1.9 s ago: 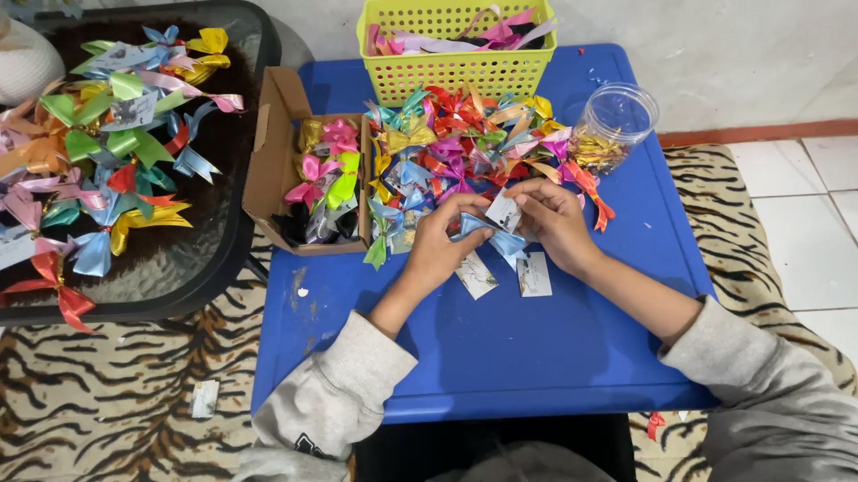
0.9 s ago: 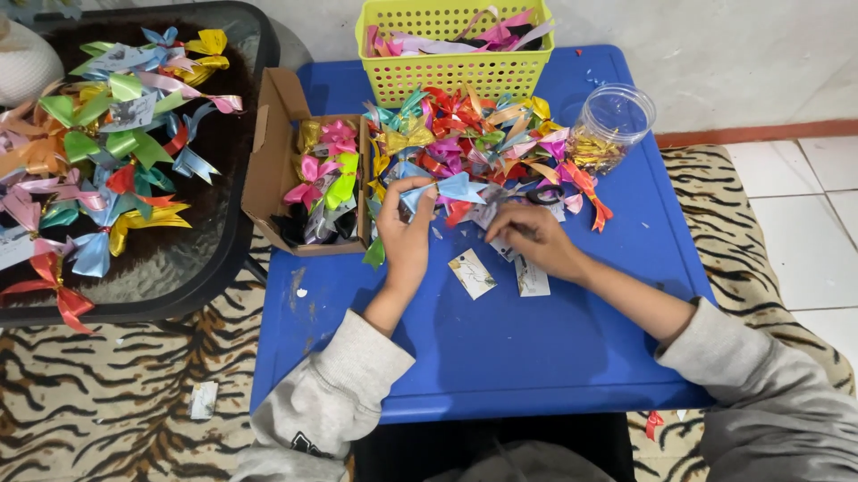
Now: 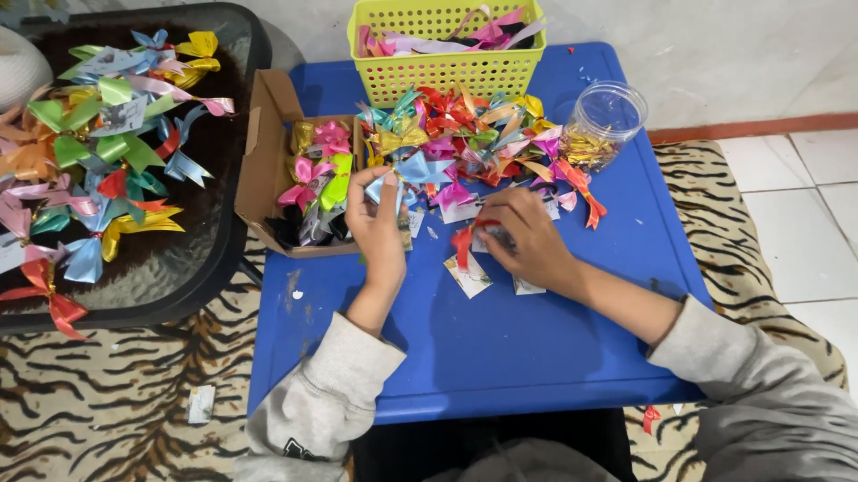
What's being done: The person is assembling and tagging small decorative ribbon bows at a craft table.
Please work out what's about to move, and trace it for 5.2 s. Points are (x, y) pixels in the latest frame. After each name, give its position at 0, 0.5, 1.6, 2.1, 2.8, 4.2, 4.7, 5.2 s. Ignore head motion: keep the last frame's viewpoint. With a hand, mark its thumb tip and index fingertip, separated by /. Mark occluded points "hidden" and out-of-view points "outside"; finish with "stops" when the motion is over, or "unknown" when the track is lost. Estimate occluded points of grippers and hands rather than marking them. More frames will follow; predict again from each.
light blue ribbon bow: (405, 175) (401, 173) (434, 190) (448, 199) (447, 200) (459, 206) (471, 219) (472, 221)
white tag with gold print: (468, 274) (468, 274) hidden (438, 287) (442, 278) (490, 189) (476, 200) (476, 203)
red ribbon bow: (468, 238) (451, 233) (489, 211) (489, 211) (489, 211) (489, 211) hidden hidden
left hand: (390, 177)/(389, 172) (384, 174)/(384, 170) (416, 187)/(415, 182) (436, 195)/(435, 186) (436, 194)/(433, 185) (454, 205)/(453, 193) (470, 214)/(470, 202) (469, 214)/(461, 205)
right hand: (478, 233)/(479, 218) (440, 258)/(430, 236) (431, 305)/(417, 274) (439, 304)/(430, 280) (437, 311)/(427, 288) (513, 181)/(503, 175) (489, 195)/(487, 190) (488, 199)/(483, 193)

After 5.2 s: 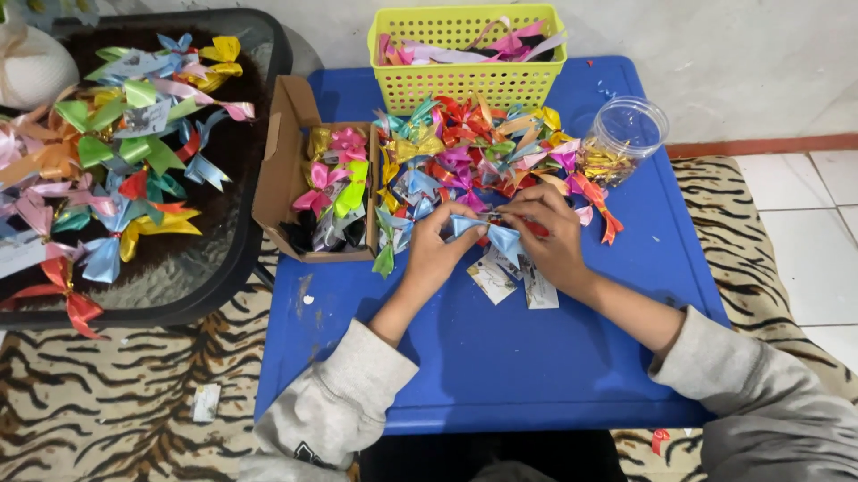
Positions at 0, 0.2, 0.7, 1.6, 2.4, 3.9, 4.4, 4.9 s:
light blue ribbon bow: (488, 233) (488, 231) (483, 227) (481, 226) (484, 236) (481, 232) (483, 210) (372, 110)
white tag with gold print: (493, 216) (493, 217) (492, 214) hidden (496, 248) (497, 249) (484, 231) (395, 125)
left hand: (485, 226)/(477, 217) (481, 229)/(469, 218) (479, 223)/(467, 218) (477, 223)/(466, 219) (488, 231)/(478, 229) (492, 230)/(491, 219) (466, 214)/(452, 180) (366, 135)/(362, 116)
right hand: (505, 212)/(501, 206) (503, 211)/(499, 206) (497, 220)/(494, 218) (508, 223)/(494, 220) (499, 229)/(493, 229) (502, 222)/(500, 222) (537, 201)/(511, 194) (521, 207)/(496, 214)

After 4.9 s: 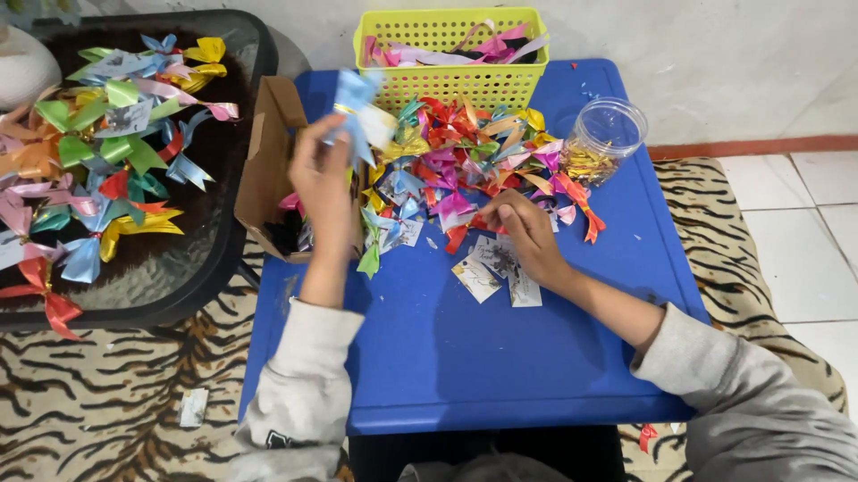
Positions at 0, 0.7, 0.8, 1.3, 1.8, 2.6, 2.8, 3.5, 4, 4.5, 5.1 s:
light blue ribbon bow: (353, 111) (321, 140) (320, 138) (326, 139) (326, 148) (320, 153) stops
white tag with gold print: (377, 126) (334, 154) (334, 148) hidden hidden hidden hidden hidden hidden hidden hidden
pink satin ribbon: hidden hidden hidden hidden hidden hidden hidden (381, 53) (402, 53) (439, 107) (469, 232)
left hand: (347, 136)/(343, 117) (333, 167)/(317, 155) (328, 169)/(311, 148) (365, 164)/(346, 150) (364, 167)/(346, 161) (487, 242)/(490, 191) (479, 236)/(480, 190) (478, 236)/(484, 206) (477, 236)/(484, 210) (482, 227)/(472, 182) (472, 227)/(469, 227)
right hand: (503, 206)/(479, 213) (495, 209)/(474, 223) (495, 209)/(474, 223) (491, 213)/(473, 228) (491, 213)/(472, 231) (498, 209)/(489, 210) (498, 205)/(489, 200) (423, 38)/(441, 72) (424, 27)/(423, 66) (454, 114)/(462, 98) (490, 245)/(482, 235)

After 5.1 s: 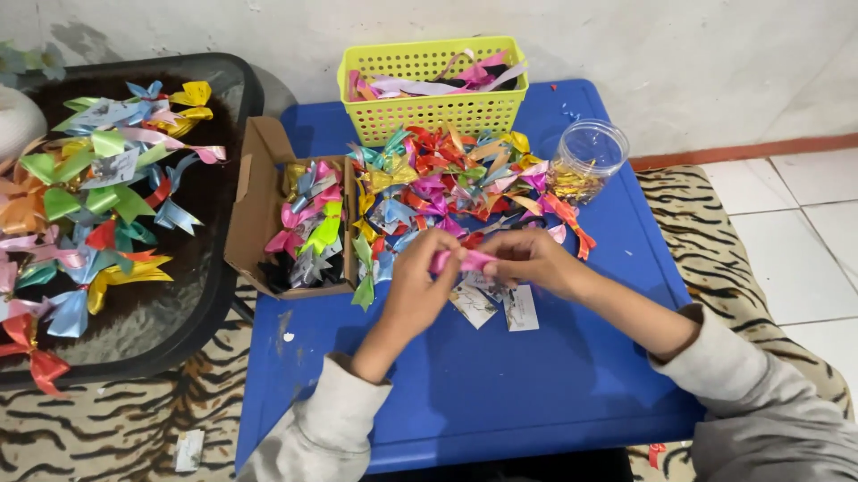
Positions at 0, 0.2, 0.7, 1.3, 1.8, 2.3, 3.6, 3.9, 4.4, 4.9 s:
pink satin ribbon: (463, 260) (455, 243) (463, 246) (472, 235) (467, 249) (464, 251) (476, 267) (476, 264) (474, 264) (472, 254)
left hand: (465, 254)/(462, 254) (438, 240)/(435, 246) (435, 257)/(449, 259) (460, 252)/(457, 247) (467, 253)/(457, 257) (481, 264)/(475, 255) (482, 273)/(478, 264) (482, 273)/(479, 262) (481, 267)/(474, 259) (480, 266)/(479, 258)
right hand: (484, 271)/(475, 261) (494, 251)/(484, 260) (512, 254)/(509, 261) (493, 262)/(490, 256) (478, 271)/(486, 263) (475, 274)/(474, 250) (490, 242)/(476, 241) (487, 259)/(474, 246) (477, 270)/(479, 259) (479, 265)/(477, 251)

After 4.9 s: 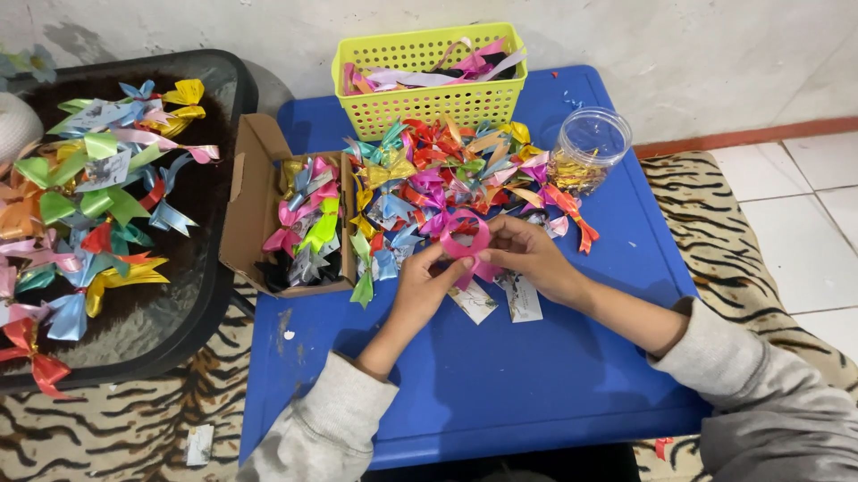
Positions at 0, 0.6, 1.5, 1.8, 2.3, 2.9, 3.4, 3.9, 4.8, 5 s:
pink satin ribbon: (468, 249) (470, 250) (481, 265) (469, 269) stops

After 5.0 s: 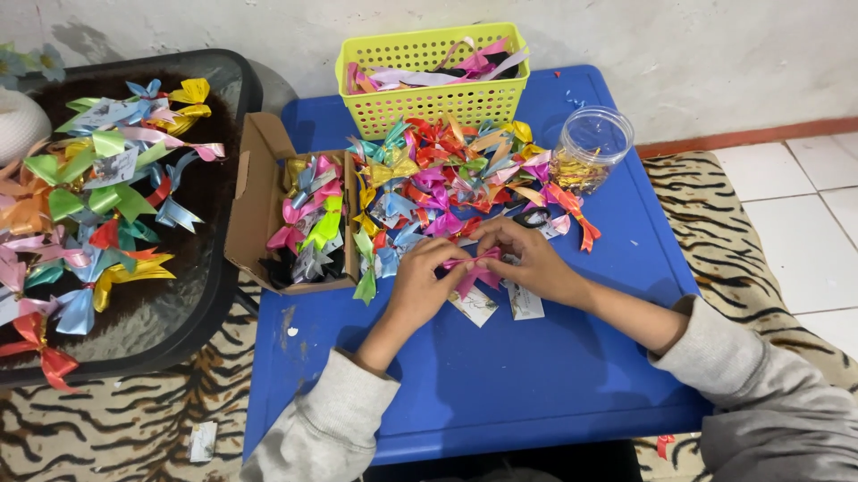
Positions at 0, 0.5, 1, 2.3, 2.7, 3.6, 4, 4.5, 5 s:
gold twist tie: hidden hidden hidden hidden (579, 130) (485, 232) stops
left hand: (468, 263)/(473, 265) (471, 263)/(471, 264) (470, 261)/(471, 261) (469, 259)/(469, 258) (468, 255)/(468, 256) (483, 270)/(482, 266) stops
right hand: (480, 265)/(472, 238) (480, 263)/(473, 237) (540, 172)/(533, 167) (591, 164)/(597, 159) (606, 130)/(597, 132) (499, 253)/(490, 243) stops

